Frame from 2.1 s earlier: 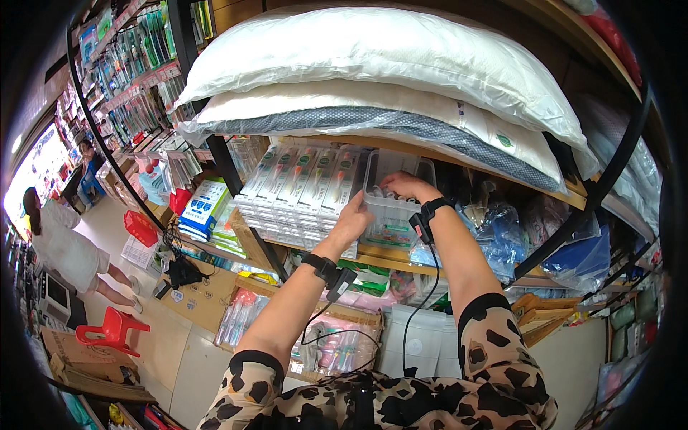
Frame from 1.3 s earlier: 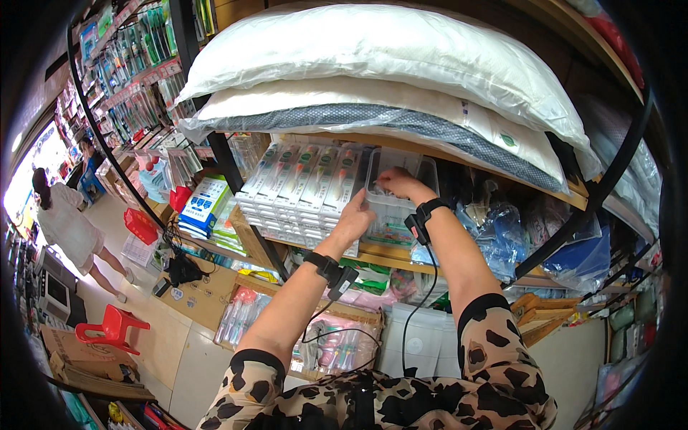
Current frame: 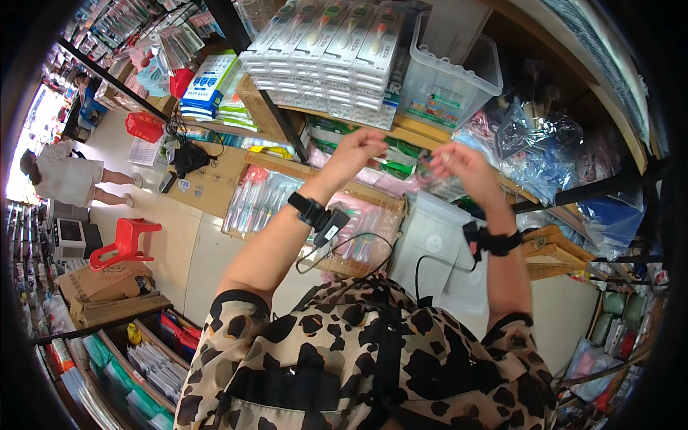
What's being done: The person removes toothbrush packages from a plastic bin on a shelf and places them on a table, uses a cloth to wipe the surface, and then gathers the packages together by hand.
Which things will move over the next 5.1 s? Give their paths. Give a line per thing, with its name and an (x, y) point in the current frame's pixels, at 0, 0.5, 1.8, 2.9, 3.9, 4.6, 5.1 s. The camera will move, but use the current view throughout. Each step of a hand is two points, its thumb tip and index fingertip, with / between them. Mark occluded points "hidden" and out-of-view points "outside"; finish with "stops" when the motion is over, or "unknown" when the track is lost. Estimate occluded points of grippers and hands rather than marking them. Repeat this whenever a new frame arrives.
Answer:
bunch of clear toothbrush packages: (363, 234) (361, 240) (382, 222) (408, 215) (430, 133) (399, 127) (385, 141)
yellow toothbrush in clear case: hidden hidden hidden hidden (512, 79) (451, 57) hidden
left hand: (376, 154)/(378, 146) (356, 235)/(351, 230) (388, 223)/(383, 210) (421, 194)/(433, 156) (425, 110)/(414, 88) (406, 123)/(393, 91) (398, 135)/(386, 101)
right hand: (441, 166)/(432, 165) (383, 237)/(383, 237) (384, 231)/(382, 215) (430, 198)/(434, 163) (544, 83)/(537, 78) (447, 45)/(452, 41) (427, 55)/(430, 51)

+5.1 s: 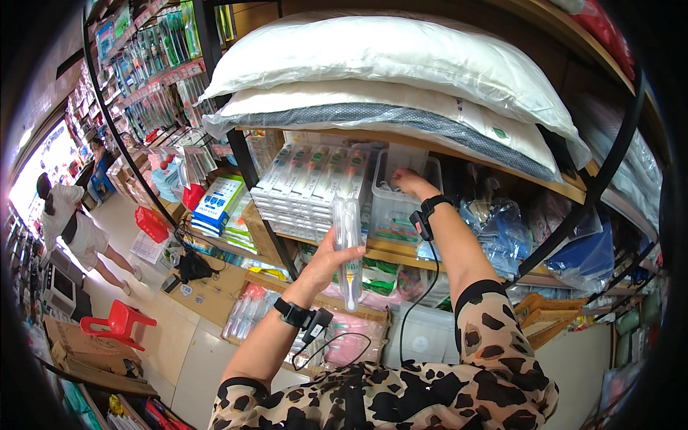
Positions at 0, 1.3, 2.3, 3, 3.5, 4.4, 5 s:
bunch of clear toothbrush packages: (348, 253) (349, 252) (377, 231) (349, 229) (348, 241) (342, 244) (375, 234)
green toothbrush in clear case: hidden hidden (400, 248) (413, 169) (393, 186) hidden hidden
green toothbrush in clear case: hidden hidden (386, 243) (364, 237) (361, 246) (356, 248) (388, 245)
left hand: (363, 251)/(356, 227) (363, 248)/(357, 230) (387, 220)/(391, 220) (356, 220)/(360, 222) (355, 230)/(361, 233) (350, 231)/(356, 235) (387, 226)/(390, 226)
right hand: (390, 183)/(392, 179) (390, 166)/(390, 163) (408, 204)/(402, 201) (421, 158)/(425, 153) (388, 185)/(392, 183) (388, 191)/(391, 191) (391, 214)/(384, 210)

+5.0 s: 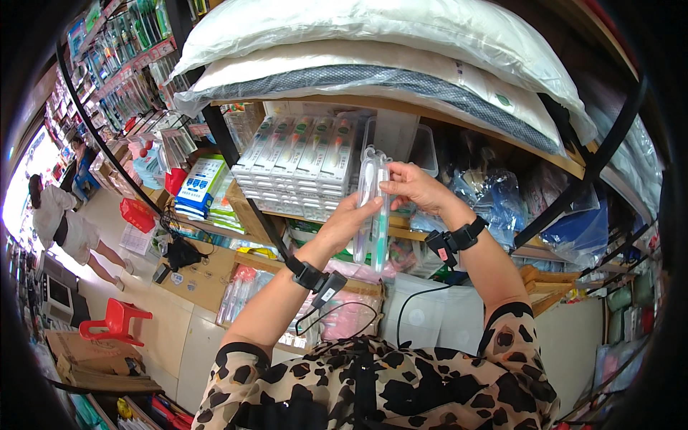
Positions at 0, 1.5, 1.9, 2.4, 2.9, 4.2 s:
bunch of clear toothbrush packages: (367, 205) (331, 216) (329, 216) (336, 215) (378, 211) (389, 148)
green toothbrush in clear case: (382, 217) (373, 154) hidden hidden hidden hidden
left hand: (380, 197)/(382, 196) (340, 213)/(346, 207) (339, 212)/(345, 207) (346, 210)/(352, 204) (389, 208)/(395, 205) (350, 209)/(349, 199)
right hand: (383, 184)/(376, 180) (366, 143)/(373, 142) (372, 141)/(375, 149) (372, 132)/(370, 135) (391, 174)/(382, 168) (392, 133)/(389, 126)

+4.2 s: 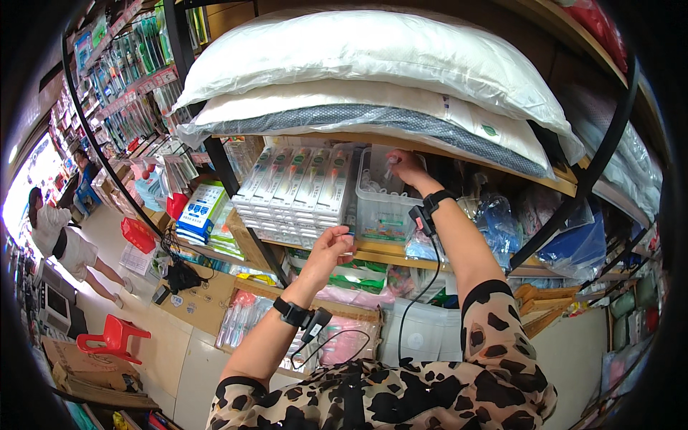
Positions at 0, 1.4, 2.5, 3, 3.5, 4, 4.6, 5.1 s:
gray cloth: hidden (309, 336) (322, 346) (345, 348) (378, 343) (387, 348) (358, 315) (351, 317)
green toothbrush in clear case: hidden hidden hidden (293, 316) (293, 316) (309, 313) (297, 292) (296, 344)
left hand: (348, 241)/(348, 231) (299, 266)/(301, 263) (316, 345)/(307, 338) (336, 347)/(339, 339) (309, 334)/(300, 327) (304, 338)/(300, 330) (340, 315)/(339, 302) (349, 305)/(351, 309)
right hand: (390, 164)/(387, 157) (418, 183)/(415, 178) (375, 327)/(370, 329) (360, 337)/(358, 338) (384, 331)/(381, 327) (393, 338)/(390, 333) (362, 312)/(359, 300) (353, 304)/(354, 286)

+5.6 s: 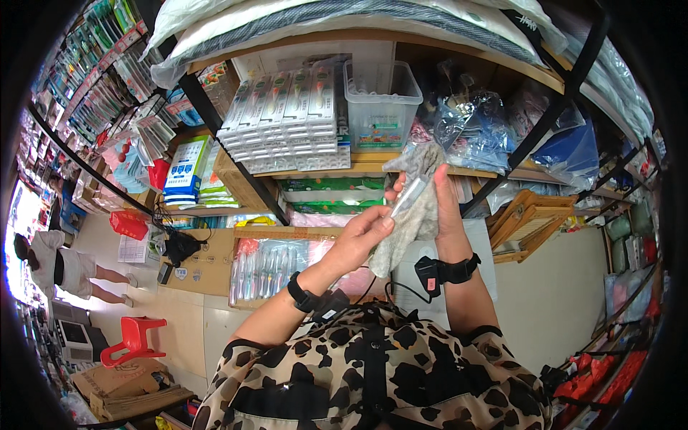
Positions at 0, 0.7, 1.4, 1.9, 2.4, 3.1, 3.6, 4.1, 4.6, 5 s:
gray cloth: (417, 204) (401, 211) (417, 192) (420, 217) (409, 243) (400, 231) (392, 239) (380, 266) (367, 265) (367, 265)
green toothbrush in clear case: (405, 200) (417, 175) (440, 141) (431, 179) (417, 178) (379, 165) (360, 179) (323, 185) (316, 173) (356, 190)
left hand: (389, 222)/(395, 216) (402, 190)/(399, 213) (416, 186)/(409, 171) (406, 197)/(399, 180) (408, 167)/(402, 153) (372, 153)/(370, 143) (351, 163)/(354, 152) (317, 194)/(318, 184) (327, 214)/(332, 199) (374, 209)/(387, 194)
right hand: (437, 170)/(404, 171) (423, 166)/(395, 163) (425, 148)/(421, 142) (417, 199)/(408, 188) (399, 217)/(391, 208) (394, 218)/(390, 200) (385, 237)/(376, 216) (377, 254)/(376, 247) (365, 240)/(362, 240) (378, 174)/(367, 165)

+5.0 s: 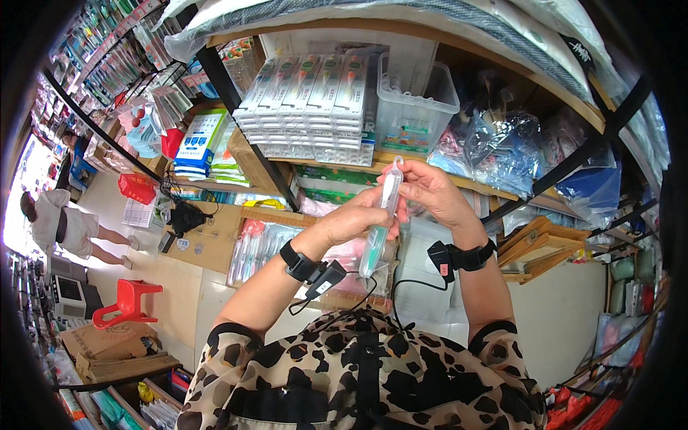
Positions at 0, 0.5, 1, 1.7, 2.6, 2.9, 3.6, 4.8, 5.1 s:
green toothbrush in clear case: (382, 218) (417, 169) (445, 80) (407, 93) hidden hidden hidden hidden hidden
bunch of green and white packaged toothbrushes: (341, 265) (341, 265) (341, 265) (341, 265) (341, 265) (341, 265) hidden (323, 269) (324, 269)
left hand: (392, 222)/(407, 206) (414, 200)/(409, 168) (382, 112)/(371, 103) (390, 105)/(374, 97) (384, 123)/(371, 95) (388, 124)/(376, 99) (376, 150)/(371, 136) (293, 271)/(296, 268) (298, 270)/(300, 267)
right hand: (402, 186)/(391, 173) (446, 139)/(440, 126) (461, 79)/(464, 69) (403, 86)/(402, 83) (395, 89)/(396, 93) (395, 96)/(396, 92) (446, 115)/(432, 122) (350, 270)/(345, 263) (345, 278)/(347, 269)

